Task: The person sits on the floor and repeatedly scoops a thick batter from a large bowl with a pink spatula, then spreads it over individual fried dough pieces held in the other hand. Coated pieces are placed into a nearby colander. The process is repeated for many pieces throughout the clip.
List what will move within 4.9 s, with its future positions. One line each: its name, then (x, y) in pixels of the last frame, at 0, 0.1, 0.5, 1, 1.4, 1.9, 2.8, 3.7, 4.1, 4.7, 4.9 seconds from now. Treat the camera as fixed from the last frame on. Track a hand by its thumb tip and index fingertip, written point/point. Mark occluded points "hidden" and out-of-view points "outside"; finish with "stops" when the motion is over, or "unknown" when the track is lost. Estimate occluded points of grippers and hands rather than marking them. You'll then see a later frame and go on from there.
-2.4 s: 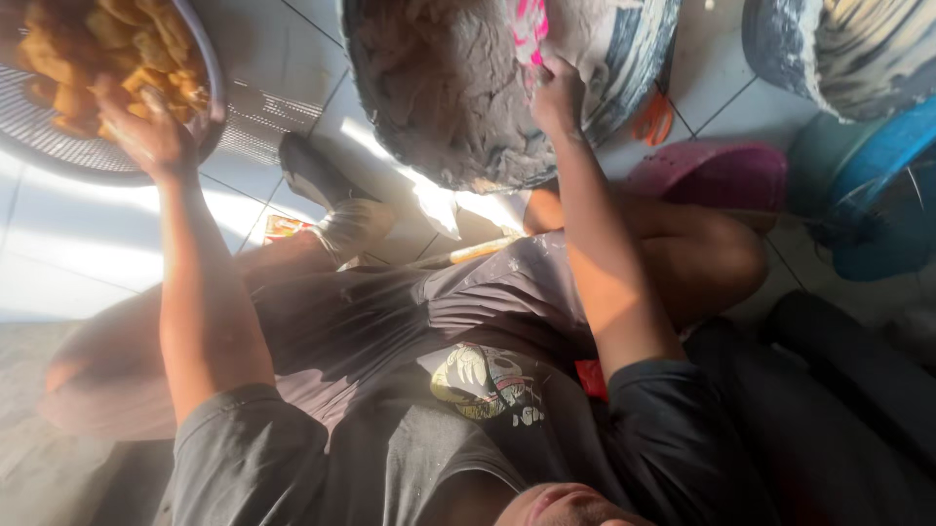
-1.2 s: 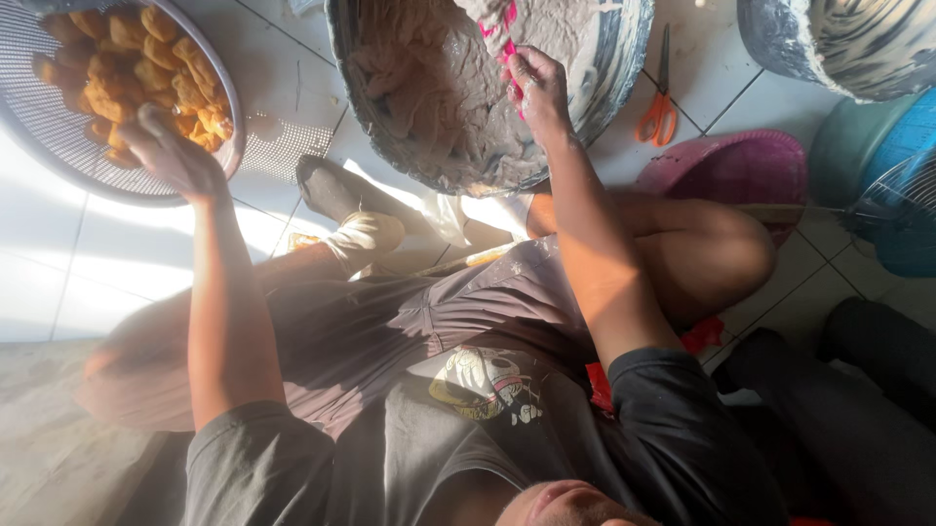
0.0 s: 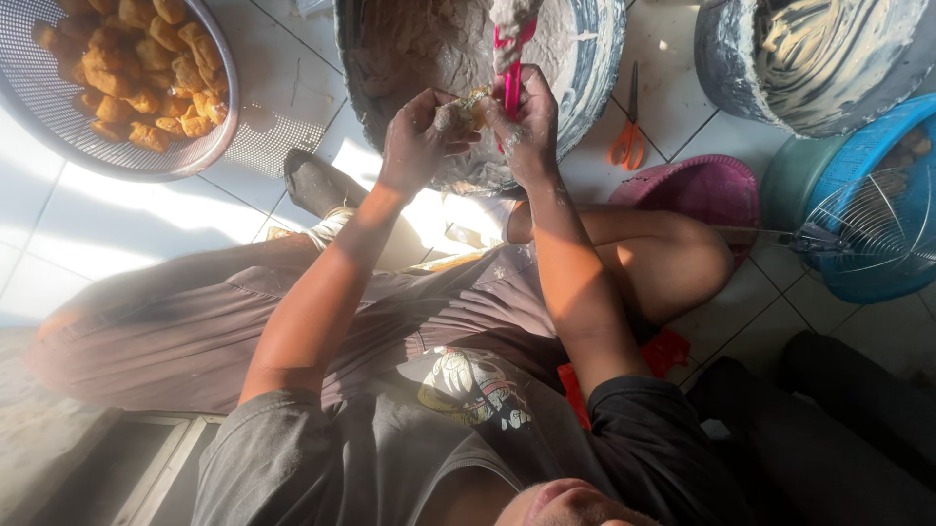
pink spatula: (510, 56) (505, 62) (502, 80) (553, 102) (544, 96) (529, 109) (496, 97) (531, 121) (542, 120) (470, 34) (453, 17)
fried dough piece: (468, 111) (464, 113) (438, 42) (480, 69) (478, 77) (454, 72) (441, 83) hidden hidden hidden hidden
left hand: (454, 98)/(463, 105) (458, 109)/(466, 108) (440, 34)/(432, 43) (462, 88)/(482, 34) (471, 137)/(474, 39) (467, 105)/(444, 37) (452, 106)/(383, 19) unknown
right hand: (481, 101)/(497, 76) (481, 105)/(494, 85) (518, 111)/(495, 113) (554, 123)/(556, 111) (547, 129)/(549, 118) (544, 148)/(509, 151) (521, 138)/(503, 127) (540, 142)/(515, 146) (552, 132)/(526, 137) (456, 12)/(449, 18) outside

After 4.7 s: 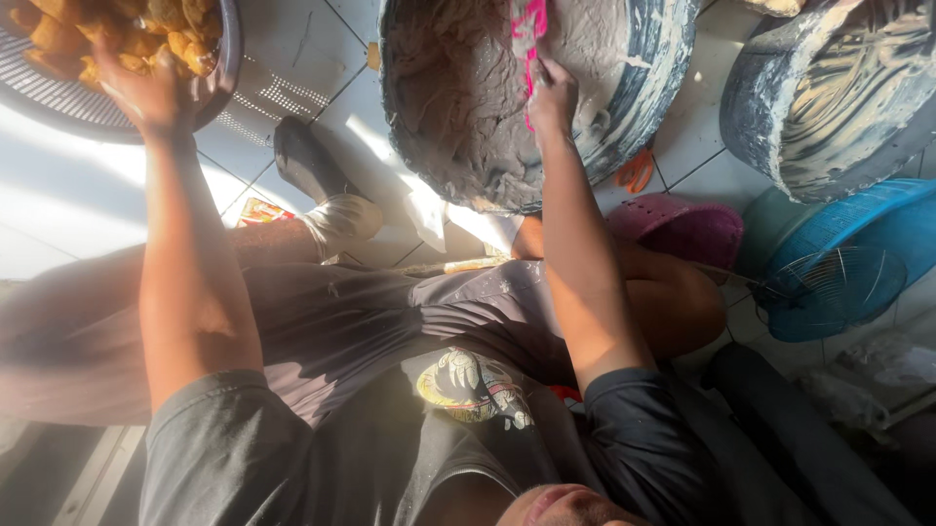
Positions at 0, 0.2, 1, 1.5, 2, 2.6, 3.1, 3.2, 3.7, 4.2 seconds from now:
pink spatula: (531, 47) (517, 23) (574, 24) (633, 126) (634, 143) (602, 149) (625, 183) (618, 180) (594, 200) (577, 186)
fried dough piece: hidden hidden outside (561, 190) (546, 158) (582, 165) (595, 168) (600, 173) (549, 153) (535, 106)
right hand: (523, 20)/(511, 22) outside (553, 53)/(553, 61) (573, 185)/(585, 174) (582, 179)/(594, 172) (594, 182)/(578, 176) (625, 212)/(611, 193) (617, 212)/(599, 194) (594, 236)/(554, 240) (591, 215)/(546, 223)

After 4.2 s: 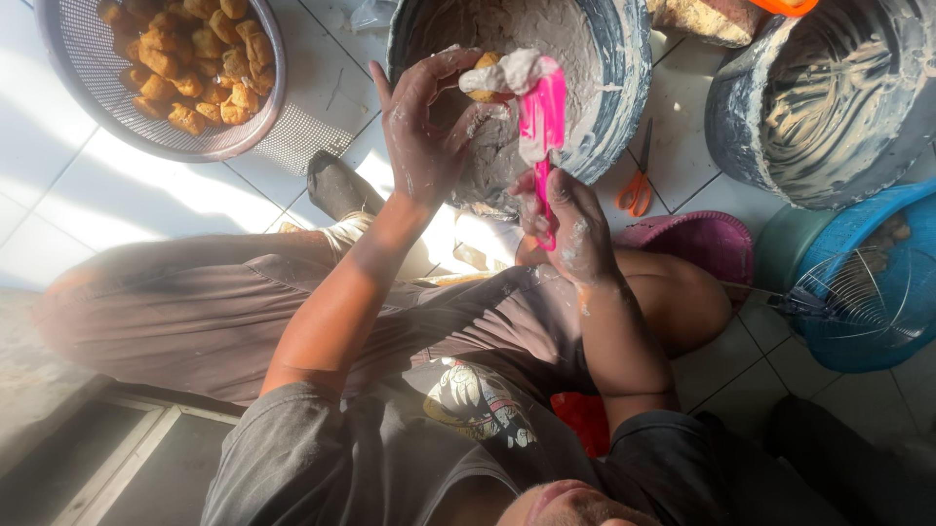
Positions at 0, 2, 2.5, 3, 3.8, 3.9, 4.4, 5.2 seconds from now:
pink spatula: (543, 149) (573, 144) (532, 97) (487, 51) (518, 43) (528, 65) (564, 115) (603, 128)
fried dough piece: hidden hidden hidden hidden (370, 71) (468, 114) (498, 106) (536, 84)
right hand: (558, 171)/(522, 189) (585, 151)/(554, 158) (526, 92)/(525, 99) (474, 27)/(470, 37) (499, 75)/(509, 71) (502, 116)/(521, 93) (559, 143)/(553, 147) (600, 149)/(602, 146)

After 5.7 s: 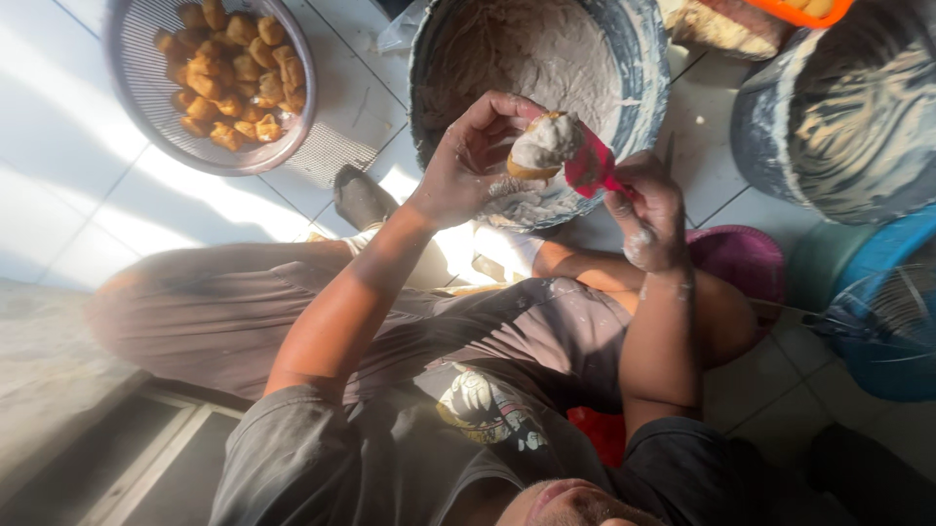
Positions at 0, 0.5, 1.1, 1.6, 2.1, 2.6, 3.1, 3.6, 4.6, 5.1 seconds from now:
pink spatula: (597, 172) (584, 182) (592, 134) (593, 134) (573, 112) (527, 64) (536, 60) (582, 139) (586, 152) (581, 157)
fried dough piece: (540, 148) (520, 138) outside hidden hidden hidden hidden hidden hidden hidden
fried dough piece: hidden hidden hidden hidden hidden hidden hidden (513, 167) (541, 198) (531, 128)
left hand: (538, 182)/(537, 116) (529, 171)/(504, 114) outside unknown
right hand: (608, 192)/(606, 179) (594, 201)/(595, 189) (602, 163)/(585, 168) (603, 154)/(584, 163) (569, 118)/(562, 123) (515, 21)/(506, 26) (532, 37)/(522, 36) (543, 169)/(557, 165) (555, 190)/(563, 178) (588, 171)/(559, 185)

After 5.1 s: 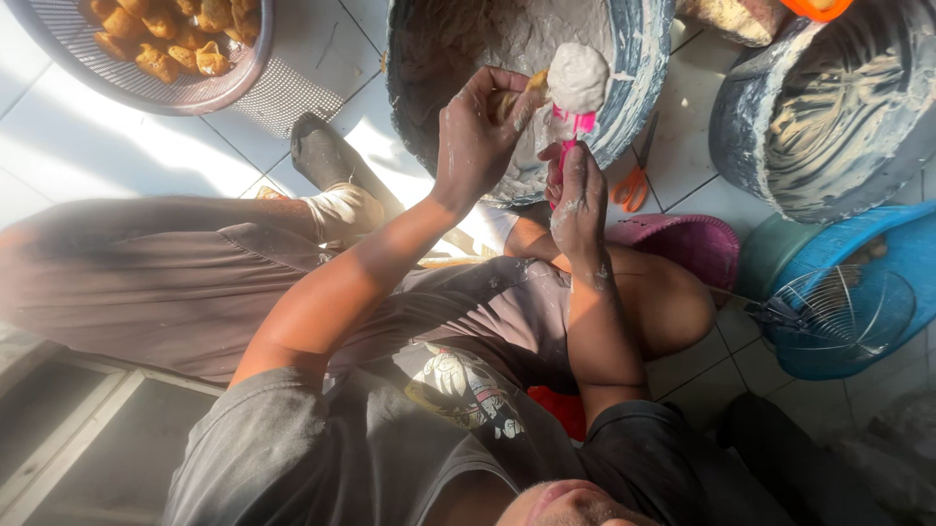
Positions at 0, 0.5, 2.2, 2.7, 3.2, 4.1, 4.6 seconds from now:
pink spatula: (572, 131) (593, 136) (576, 114) (605, 97) (530, 55) outside (584, 105)
fried dough piece: (524, 94) (551, 74) hidden hidden hidden hidden hidden
left hand: (534, 95)/(520, 88) (543, 112)/(557, 49) unknown
right hand: (578, 149)/(545, 159) (601, 154)/(599, 153) (577, 133)/(560, 140) (607, 112)/(580, 122) (522, 37)/(511, 36) (547, 3)/(538, 9) (539, 141)/(554, 126)

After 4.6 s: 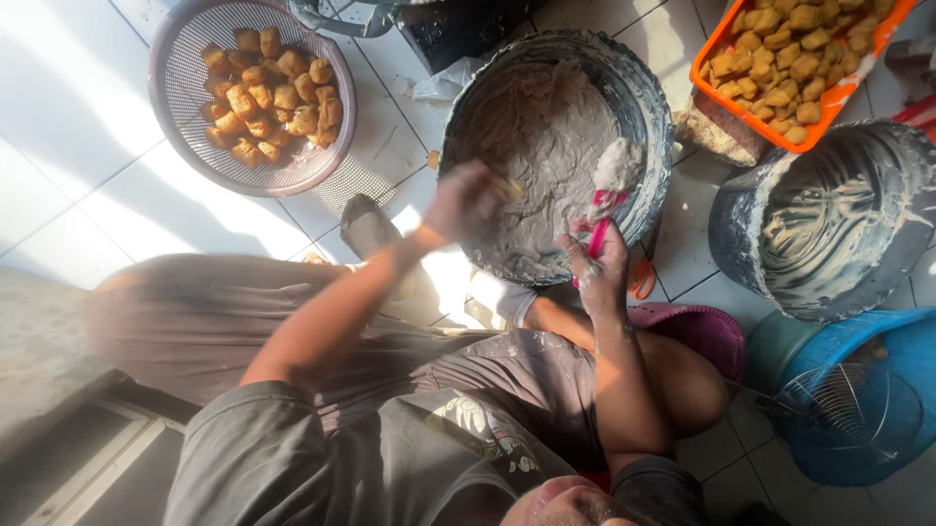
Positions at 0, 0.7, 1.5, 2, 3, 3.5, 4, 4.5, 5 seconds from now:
pink spatula: (604, 212) (611, 218) (621, 225) (633, 239) (608, 221) (607, 218) (566, 178) (541, 134) (541, 114)
fried dough piece: (506, 190) (561, 245) (593, 202) (605, 216) (564, 90) hidden hidden hidden hidden
left hand: (488, 180)/(493, 167) (553, 247)/(560, 239) (603, 227)/(602, 162) (588, 255)/(606, 187) (578, 126)/(581, 58) unknown
right hand: (565, 238)/(578, 226) (581, 240)/(580, 236) (614, 246)/(614, 236) (629, 258)/(627, 250) (609, 236)/(591, 234) (610, 225)/(591, 226) (560, 178)/(554, 185) (535, 107)/(526, 112) (540, 89)/(527, 91)

